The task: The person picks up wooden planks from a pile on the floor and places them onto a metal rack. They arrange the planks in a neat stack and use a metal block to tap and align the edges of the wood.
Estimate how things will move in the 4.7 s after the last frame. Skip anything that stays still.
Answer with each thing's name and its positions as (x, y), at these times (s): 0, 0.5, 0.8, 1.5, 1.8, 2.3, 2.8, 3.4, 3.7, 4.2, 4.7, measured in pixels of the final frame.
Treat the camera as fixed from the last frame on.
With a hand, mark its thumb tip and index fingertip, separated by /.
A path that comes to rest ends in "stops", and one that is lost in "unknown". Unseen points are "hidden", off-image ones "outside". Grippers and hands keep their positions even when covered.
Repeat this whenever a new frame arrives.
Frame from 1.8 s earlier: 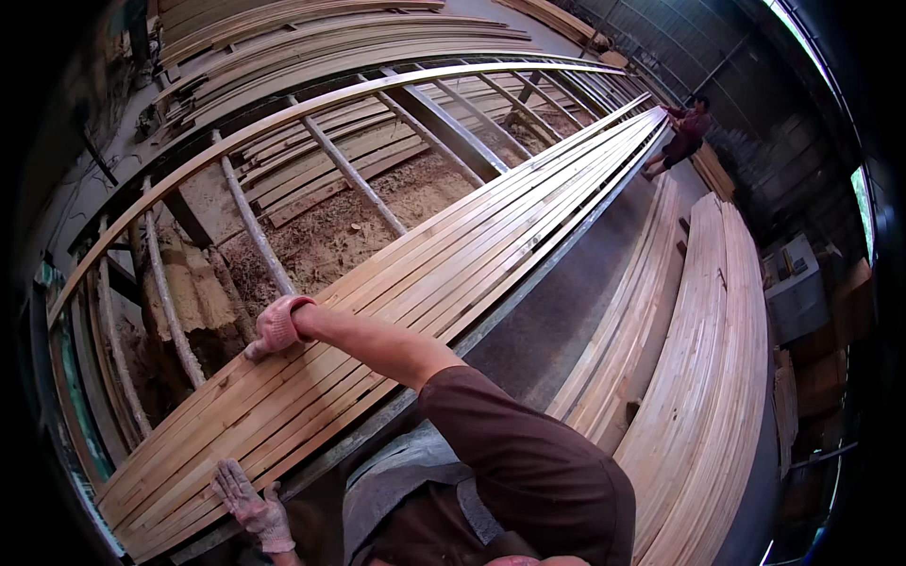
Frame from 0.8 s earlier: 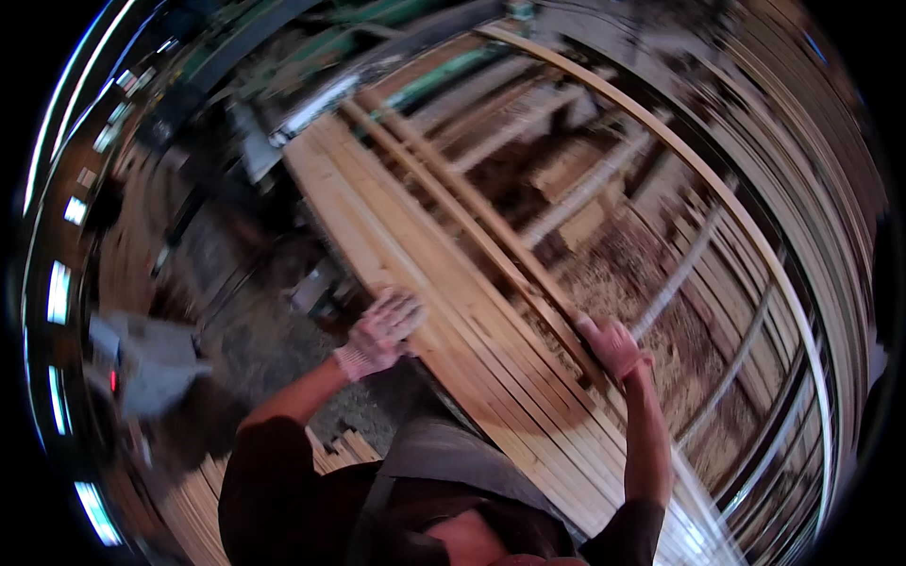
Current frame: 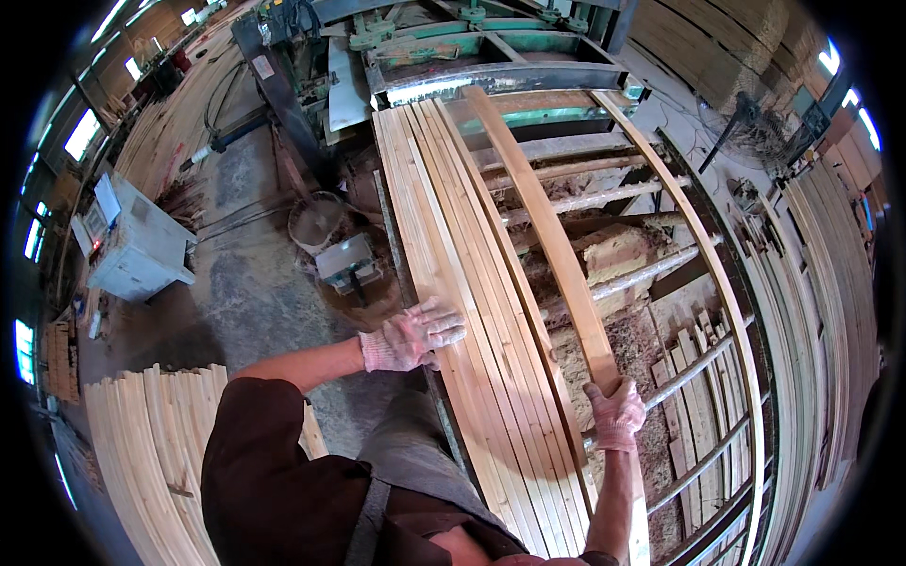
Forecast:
long wooden plank: (590, 333) (586, 353) (600, 336) stops
bunch of long wooden planks: (531, 354) (531, 354) (541, 359) (553, 335) (565, 342) (575, 330) stops
narrow bunch of long wooden planks: (505, 361) (505, 361) (505, 361) (505, 361) (505, 361) (508, 348) (519, 339) (483, 262) stops
bunch of long wooden planks: (471, 375) (471, 375) (471, 375) (471, 375) (471, 375) (471, 375) (471, 375) (439, 265) (440, 262) (427, 243) (424, 251)
left hand: (436, 366)/(464, 331) (436, 369)/(464, 333) (441, 370)/(466, 332) (446, 371)/(469, 335) (448, 376)/(471, 337) (450, 369)/(473, 333) (350, 315)/(340, 287) (391, 139)/(394, 160) (402, 144)/(402, 168) (406, 130)/(388, 110) (413, 127)/(394, 115)
right hand: (587, 391)/(619, 384) (593, 396)/(611, 394) (548, 415)/(578, 399) (560, 411)/(565, 404) (567, 411)/(585, 396) (502, 403)/(512, 392) (517, 406)/(529, 392) (436, 338)/(482, 298) (433, 329)/(481, 295) (429, 335)/(478, 302) (427, 333)/(473, 306)

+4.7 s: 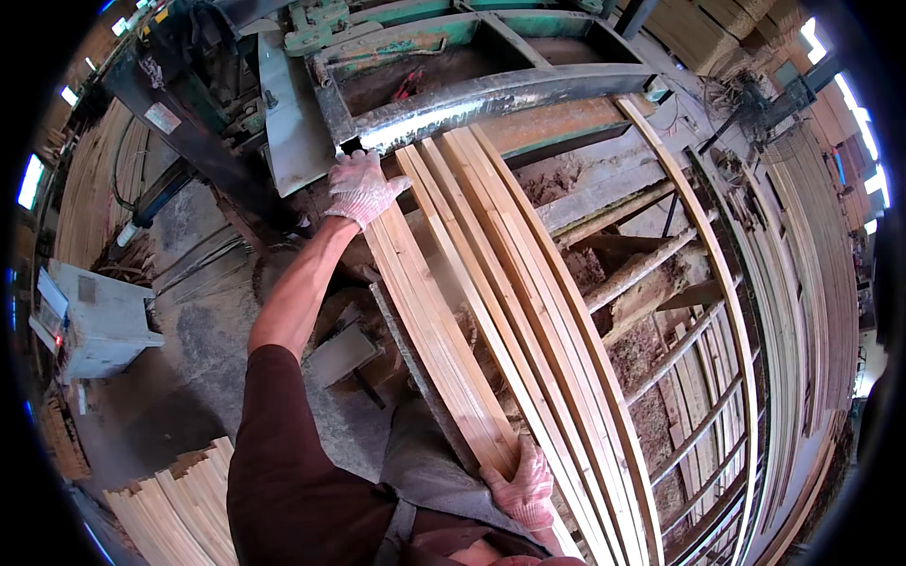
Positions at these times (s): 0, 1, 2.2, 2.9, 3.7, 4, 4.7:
long wooden plank: (617, 396) (613, 505) hidden hidden hidden hidden hidden
bunch of long wooden planks: (590, 403) (600, 517) hidden hidden hidden hidden hidden
bunch of long wooden planks: (460, 382) (583, 563) hidden hidden hidden hidden hidden
left hand: (404, 183)/(371, 162) (569, 388)/(583, 357) (610, 374)/(627, 358) (304, 546)/(315, 545) (189, 511)/(201, 507) (164, 516)/(162, 506) (143, 540)/(144, 528)
right hand: (483, 473)/(527, 438) (598, 466)/(594, 462) (379, 544)/(380, 538) (180, 463)/(184, 456) (163, 478)/(160, 470) (151, 497)/(152, 491) (148, 509)/(141, 505)

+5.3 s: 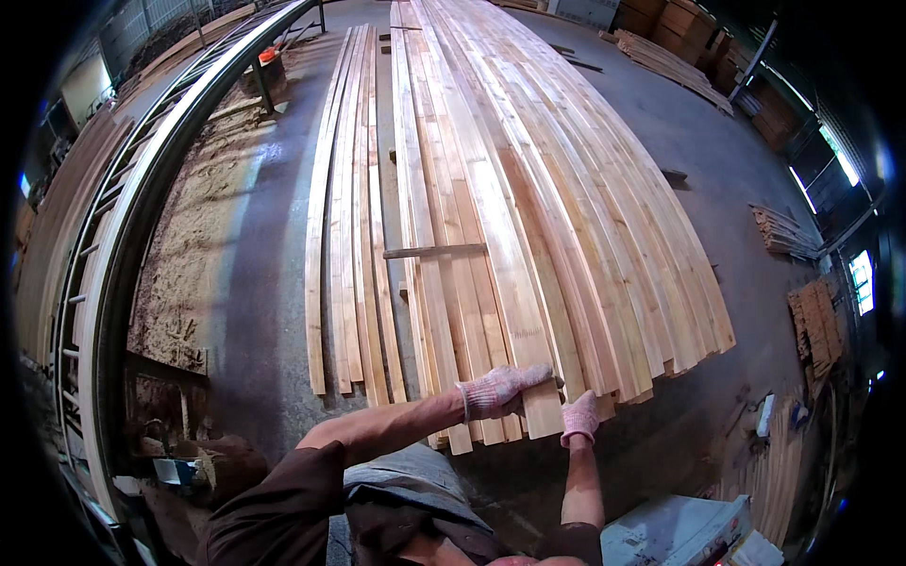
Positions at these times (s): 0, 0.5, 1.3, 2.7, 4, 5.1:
small bundle of long pale planks: (501, 241) (521, 254) (507, 242) (438, 221) (240, 222) (155, 275)
left hand: (546, 369)/(559, 383) (565, 367)/(573, 381) (549, 393)/(551, 392) (451, 318)/(467, 328) (218, 338)/(230, 350) (133, 431)/(143, 438)
right hand: (560, 402)/(584, 398) (575, 402)/(601, 398) (569, 409)/(574, 401) (484, 360)/(498, 369) (270, 371)/(270, 373) (188, 253)/(185, 268)

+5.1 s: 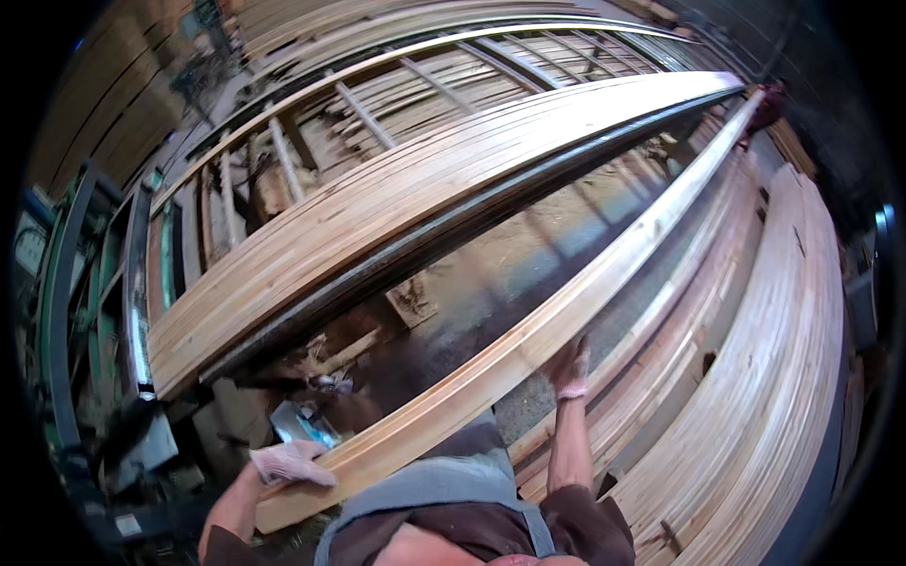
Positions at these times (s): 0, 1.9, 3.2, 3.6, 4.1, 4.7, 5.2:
small bundle of long pale planks: (545, 333) (376, 114) (375, 77) stops
long wooden plank: hidden (400, 143) (424, 152) (425, 115) (428, 131) (358, 232) (351, 233)
long wooden plank: hidden (360, 63) (360, 63) (393, 71) (412, 110) (320, 204) (301, 215)
left hand: (335, 483)/(330, 468) (269, 240)/(271, 204) (275, 248)/(281, 252) (256, 217)/(248, 219) (270, 234)/(265, 217) (298, 238)/(289, 240) (302, 245)/(297, 246)
right hand: (585, 335)/(556, 323) (350, 158)/(362, 161) (335, 187)/(367, 188) (331, 155)/(355, 160) (355, 178)/(365, 167) (385, 185)/(386, 175) (343, 144)/(347, 141)

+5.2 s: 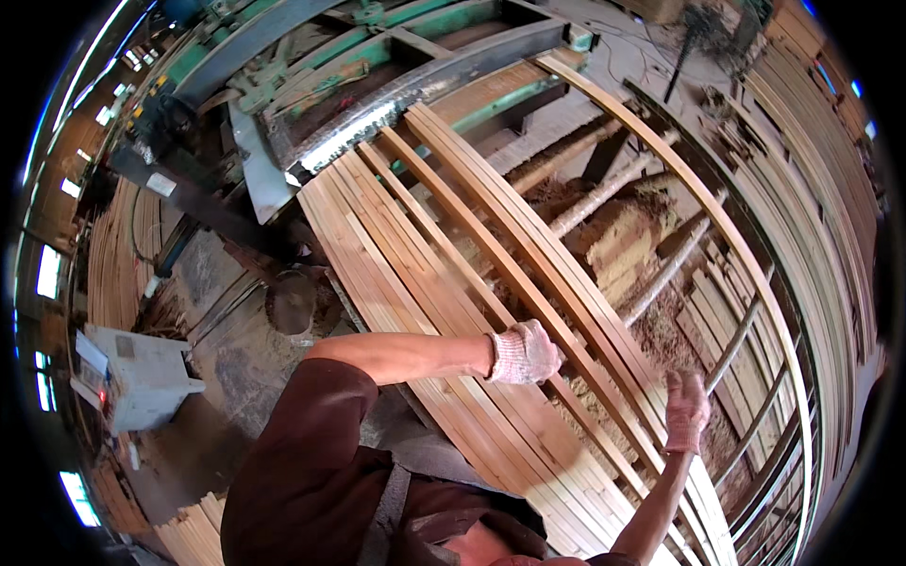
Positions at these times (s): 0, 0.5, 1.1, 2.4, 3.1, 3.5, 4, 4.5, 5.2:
teal metal glue applicator box: hidden hidden hidden (332, 351) (332, 351) (332, 351) (358, 349) (314, 332) (581, 365)
small bundle of long pale planks: (580, 290) (650, 474) (584, 392) (574, 377) (566, 335) (448, 223) stops
long wooden plank: (566, 393) (642, 494) hidden hidden hidden hidden hidden hidden hidden
left hand: (534, 366)/(533, 356) (515, 360)/(539, 321) (543, 346)/(563, 307) (487, 445)/(511, 391) (499, 431)/(515, 384) (472, 472)/(481, 430) (341, 517)/(351, 526) (339, 460)/(349, 464) (330, 359)/(349, 360)
right hand: (672, 383)/(677, 379) (612, 409)/(614, 429) (597, 431)/(605, 431) (641, 409)/(648, 413) (651, 397)/(655, 401) (430, 418)/(441, 389) (378, 369)/(389, 367) (346, 363)/(346, 348) (606, 387)/(607, 395)

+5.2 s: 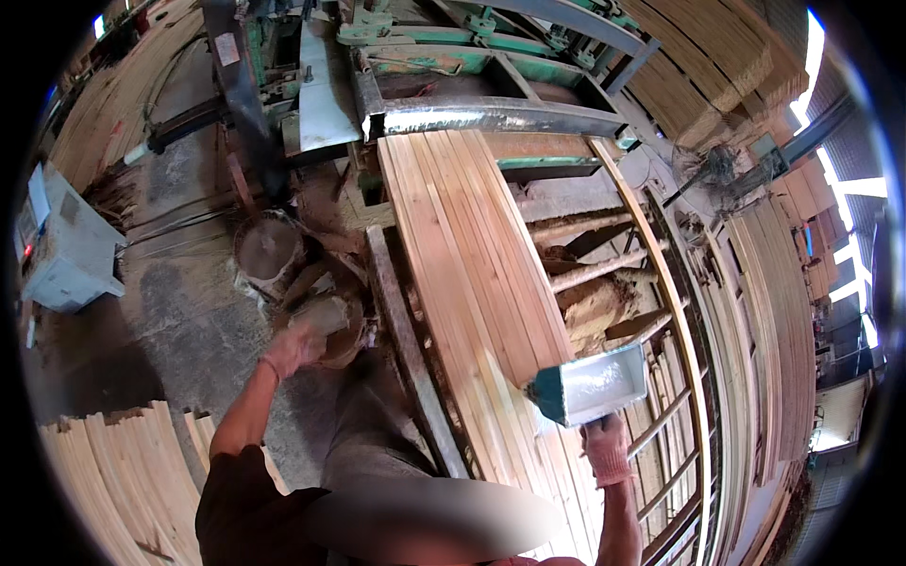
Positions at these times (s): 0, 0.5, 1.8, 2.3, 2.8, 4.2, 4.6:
teal metal glue applicator box: (592, 386) (501, 136) (501, 126) (528, 245) (471, 126) (471, 223) (423, 168)
left hand: (307, 320)/(322, 328) (401, 199)/(416, 204) unknown
right hand: (590, 414)/(585, 423) (505, 168)/(513, 181) (508, 163)/(517, 172) (550, 304)/(552, 301) (482, 166)/(494, 173) (494, 269)/(497, 270) (453, 202)/(466, 218)

